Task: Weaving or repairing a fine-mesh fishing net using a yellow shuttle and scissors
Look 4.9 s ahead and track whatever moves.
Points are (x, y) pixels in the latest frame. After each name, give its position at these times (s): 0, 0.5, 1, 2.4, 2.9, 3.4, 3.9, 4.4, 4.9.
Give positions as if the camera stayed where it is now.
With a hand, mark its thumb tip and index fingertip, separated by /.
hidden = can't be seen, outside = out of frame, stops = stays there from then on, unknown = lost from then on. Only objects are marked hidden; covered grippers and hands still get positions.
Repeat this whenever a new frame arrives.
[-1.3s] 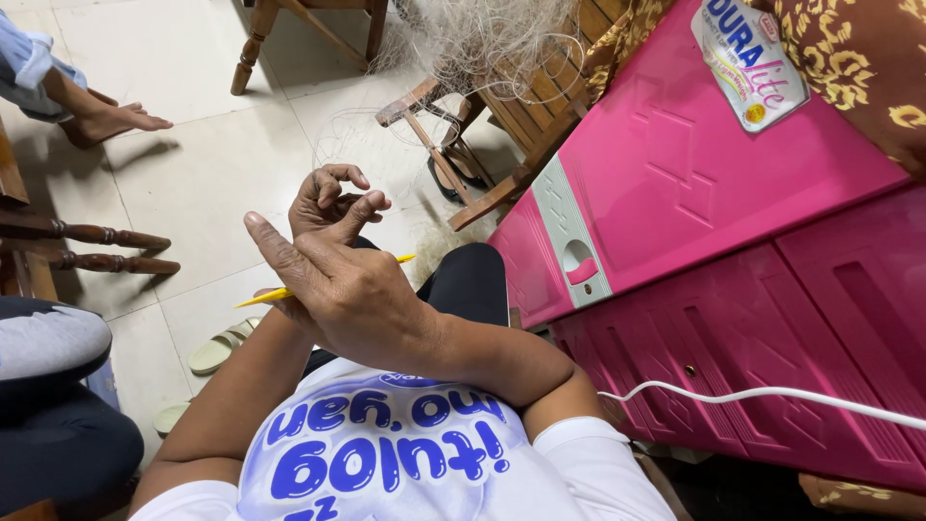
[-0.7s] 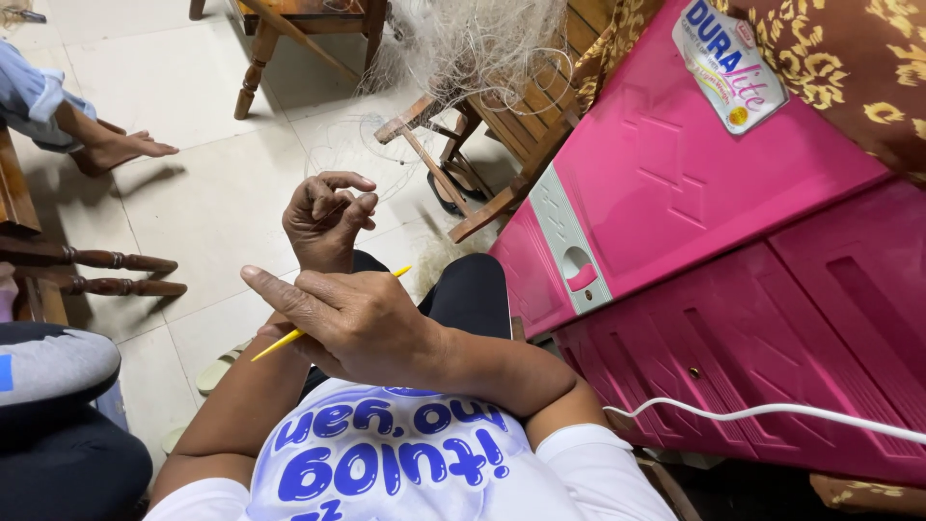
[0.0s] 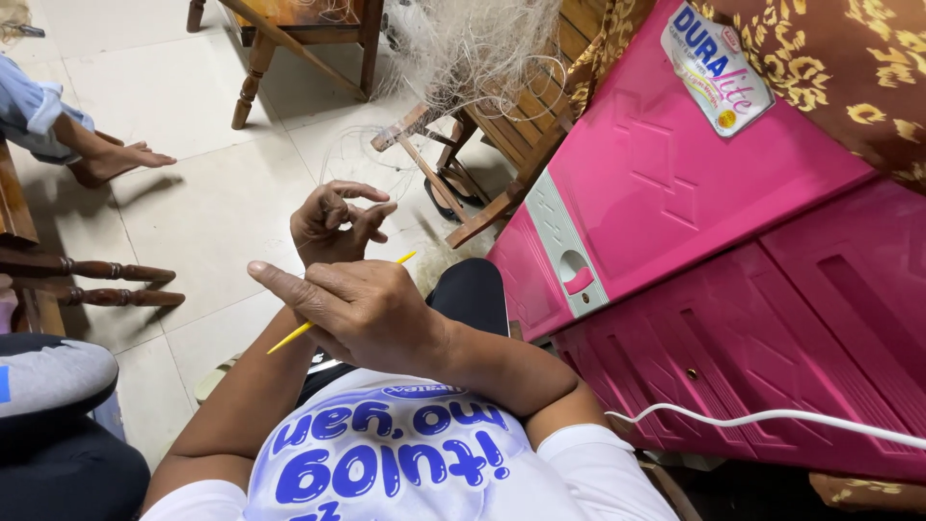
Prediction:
yellow netting shuttle: (342, 302) (470, 188) (452, 196) (436, 128) (457, 195) (403, 261) (504, 217) (440, 170) (375, 140)
thin clear nylon fishing line: (354, 166) (358, 164) (359, 162) (350, 161) (350, 163) (347, 166) (294, 157) (290, 157) (298, 167)
left hand: (394, 201)/(343, 232) (363, 184)/(341, 221) (364, 182)/(348, 216) (361, 182)/(341, 213) (362, 184)/(340, 214) (363, 190)/(336, 219) (291, 197)/(301, 200) (300, 201)/(307, 202) (303, 198)/(315, 202)
right hand: (292, 304)/(255, 267) (444, 172)/(422, 147) (416, 177)/(424, 146) (422, 130)/(411, 108) (406, 186)/(395, 193) (318, 286)/(307, 271) (454, 176)/(443, 177) (411, 168)/(375, 164) (349, 161)/(342, 183)

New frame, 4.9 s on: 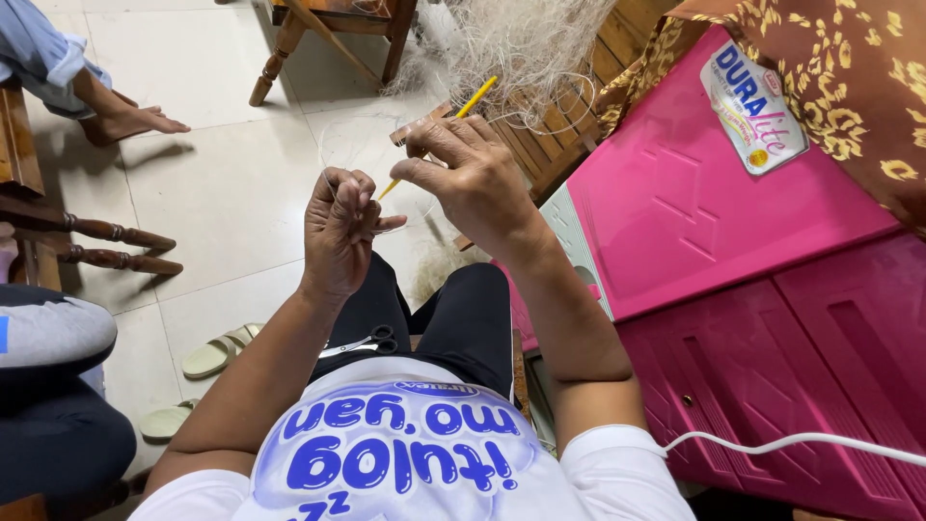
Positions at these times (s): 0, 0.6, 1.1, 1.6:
yellow netting shuttle: (437, 137) (424, 169) (430, 170) (432, 172)
thin clear nylon fishing line: (352, 153) (351, 154) (348, 150) (346, 135)
left hand: (346, 184)/(356, 189) (347, 181)/(357, 192) (342, 183)/(353, 191) (325, 173)/(336, 187)
right hand: (409, 154)/(398, 174) (405, 193)/(399, 207) (406, 211)/(409, 209) (409, 214)/(410, 212)

